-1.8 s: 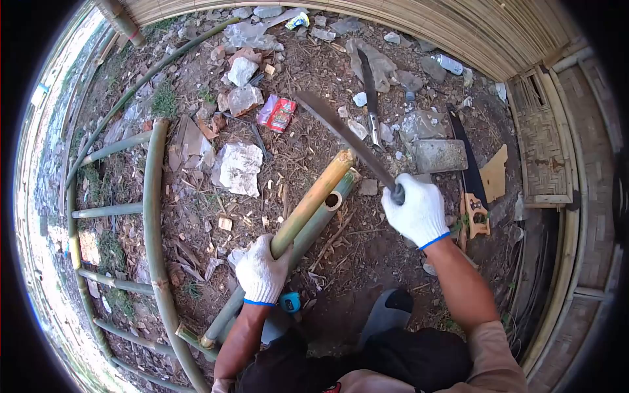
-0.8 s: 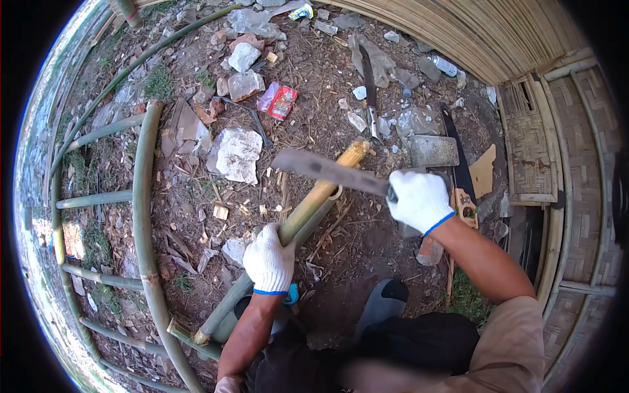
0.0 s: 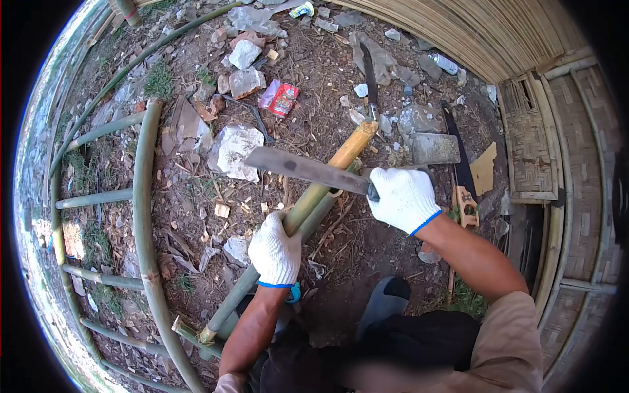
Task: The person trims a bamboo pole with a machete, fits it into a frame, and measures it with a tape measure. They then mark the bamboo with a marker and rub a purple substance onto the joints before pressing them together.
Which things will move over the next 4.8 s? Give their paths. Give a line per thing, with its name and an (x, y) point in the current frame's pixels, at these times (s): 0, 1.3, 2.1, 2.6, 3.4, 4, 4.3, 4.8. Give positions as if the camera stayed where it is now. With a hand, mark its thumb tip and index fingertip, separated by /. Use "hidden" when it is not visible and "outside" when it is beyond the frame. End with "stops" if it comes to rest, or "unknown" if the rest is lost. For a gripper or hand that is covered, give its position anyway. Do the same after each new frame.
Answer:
broad-bladed machete: (314, 173) (393, 75) (223, 208) (211, 179) (324, 74) (336, 156) (332, 155) (299, 176)
bamboo pole with shaved yellow ends: (292, 222) (249, 245) (217, 240) (220, 247) (237, 249) (274, 241) (277, 245) (270, 248)
left hand: (295, 228)/(282, 217) (268, 246)/(253, 243) (241, 242)/(228, 243) (245, 247)/(230, 245) (236, 259)/(257, 253) (280, 247)/(263, 241) (284, 250)/(270, 242) (279, 248)/(265, 242)
right hand: (377, 194)/(385, 188) (386, 106)/(391, 115) (305, 159)/(309, 150) (308, 162)/(319, 155) (364, 150)/(377, 150) (389, 199)/(402, 197) (386, 174)/(395, 172) (363, 182)/(375, 176)

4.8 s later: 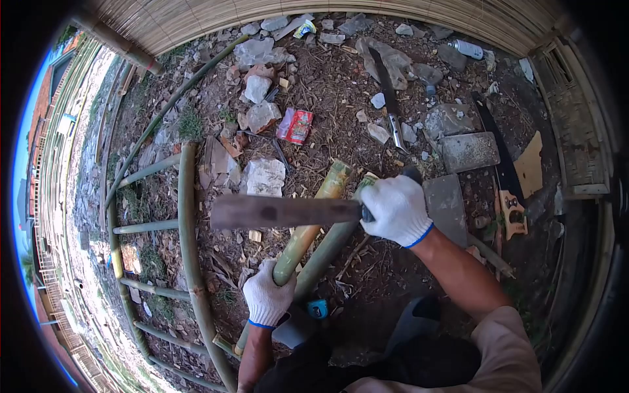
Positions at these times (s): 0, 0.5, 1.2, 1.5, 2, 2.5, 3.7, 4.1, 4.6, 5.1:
broad-bladed machete: (295, 211) (315, 182) (417, 108) (297, 238) (276, 237) (286, 228) (434, 120) (435, 118) (347, 189) (411, 146)
bamboo pole with shaved yellow ends: (283, 272) (277, 276) (282, 275) (283, 276) (277, 281) (277, 280) (285, 277) (293, 285) (298, 275) (301, 278)
left hand: (291, 272)/(279, 267) (289, 276)/(278, 275) (286, 281)/(274, 276) (287, 277)/(275, 273) (284, 279)/(272, 278) (288, 280)/(275, 273) (293, 279)/(283, 272) (298, 285)/(288, 277) (305, 279)/(294, 269) (304, 284)/(293, 276)
right hand: (364, 209)/(373, 203) (384, 194)/(394, 190) (446, 154)/(454, 156) (366, 240)/(369, 231) (349, 237)/(355, 231) (363, 235)/(372, 230) (447, 183)/(455, 187) (447, 158)/(455, 160) (402, 217)/(410, 211) (436, 187)/(445, 187)

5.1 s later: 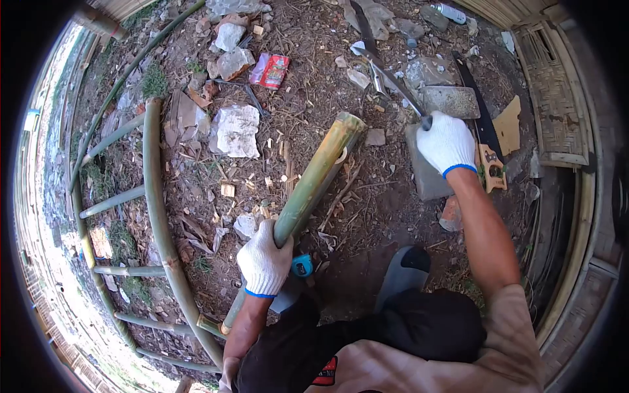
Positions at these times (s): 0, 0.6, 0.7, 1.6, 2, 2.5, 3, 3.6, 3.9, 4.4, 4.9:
broad-bladed machete: (398, 86) (435, 56) (369, 65) (288, 158) (442, 65) (422, 51) (421, 67) (419, 66) (302, 169) (307, 171) (300, 161)
bamboo pole with shaved yellow ends: (284, 230) (262, 238) (261, 234) (277, 228) (276, 234) (262, 244) (269, 248) (274, 238) (273, 232) (273, 232) (281, 230)
left hand: (288, 236)/(275, 228) (277, 251)/(265, 230) (278, 247)/(269, 231) (295, 242)/(284, 234) (282, 240)/(269, 234) (279, 250)/(267, 241) (286, 252)/(275, 243) (279, 233)/(265, 226) (283, 232)/(267, 220) (283, 230)/(268, 223) (287, 230)/(272, 223)
right hand: (425, 127)/(433, 129) (438, 105)/(446, 113) (407, 137)/(420, 143) (360, 181)/(371, 178) (448, 108)/(456, 113) (432, 97)/(439, 102) (419, 95)/(428, 99) (442, 114)/(449, 116) (369, 181)/(382, 174) (375, 178)/(381, 169) (366, 170)/(373, 161)

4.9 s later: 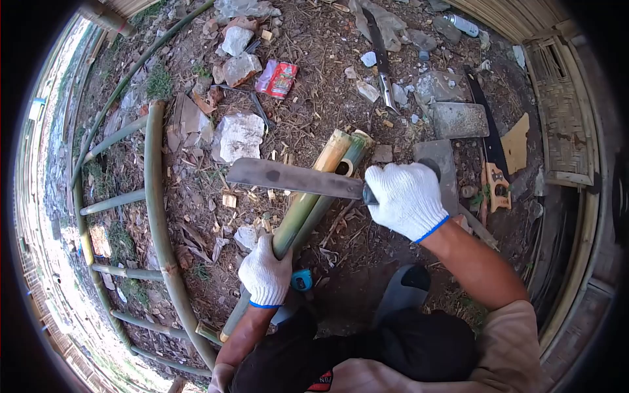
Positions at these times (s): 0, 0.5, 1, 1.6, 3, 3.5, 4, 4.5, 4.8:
broad-bladed machete: (305, 181) (320, 166) (422, 123) (428, 129) (443, 149) stops
bamboo pole with shaved yellow ends: (282, 242) (287, 240) (281, 233) (270, 240) (277, 88) (333, 97) (366, 66) hidden hidden
green bamboo pole with hole: (208, 334) (208, 334) (208, 334) (290, 362) hidden hidden hidden hidden hidden
left hand: (288, 247)/(273, 239) (288, 248)/(275, 239) (282, 269)/(258, 254) (292, 370)/(283, 379) unknown
right hand: (372, 192)/(380, 184) (389, 182)/(398, 175) (436, 152)/(449, 150) (437, 136)/(449, 123) (321, 187)/(321, 152) (328, 193)/(332, 176) (371, 194)/(370, 110) unknown

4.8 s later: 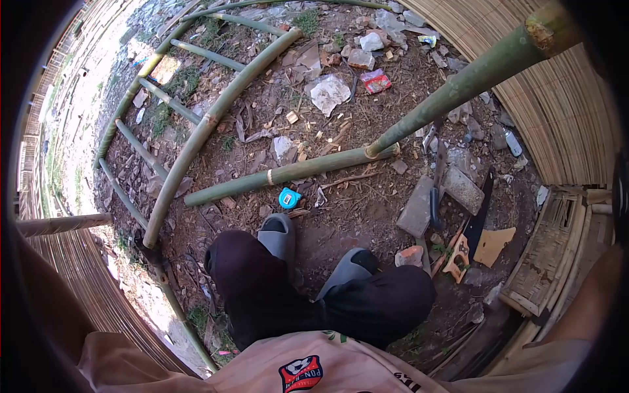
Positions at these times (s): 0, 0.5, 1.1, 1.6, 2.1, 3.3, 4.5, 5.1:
broad-bladed machete: (437, 185) (437, 185) (437, 185) (437, 185) (437, 185) hidden hidden (492, 206)
green bamboo pole with hole: hidden (36, 123) outside hidden hidden hidden hidden hidden
right hand: (539, 74)/(534, 56) (502, 57)/(508, 38) unknown

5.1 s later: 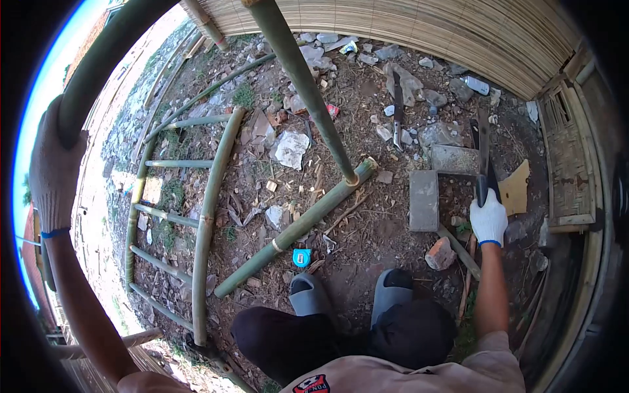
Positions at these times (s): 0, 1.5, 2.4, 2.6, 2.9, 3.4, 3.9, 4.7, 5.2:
bamboo pole with shaved yellow ends: (310, 90) (305, 117) (313, 105) (218, 27) (148, 1) outside hidden hidden hidden
green bamboo pole with hole: (294, 231) (340, 289) (263, 328) (176, 224) (93, 134) (89, 63) (117, 12) (81, 55) (58, 78)
green bamboo pole with hole: (81, 93) (197, 118) (220, 145) (171, 118) (124, 104) (128, 59) (136, 8) (119, 40) (106, 62)
left hand: (71, 132)/(59, 98) (193, 139)/(189, 118) (146, 315)/(215, 295) (134, 272)/(146, 229) (79, 200)/(97, 159) (53, 178)/(78, 130) (70, 68)/(91, 44) (47, 121)/(67, 90) unknown
right hand: (477, 201)/(486, 192) (383, 276)/(377, 267) (344, 301)/(326, 270) (181, 106)/(204, 117) outside outside outside outside outside

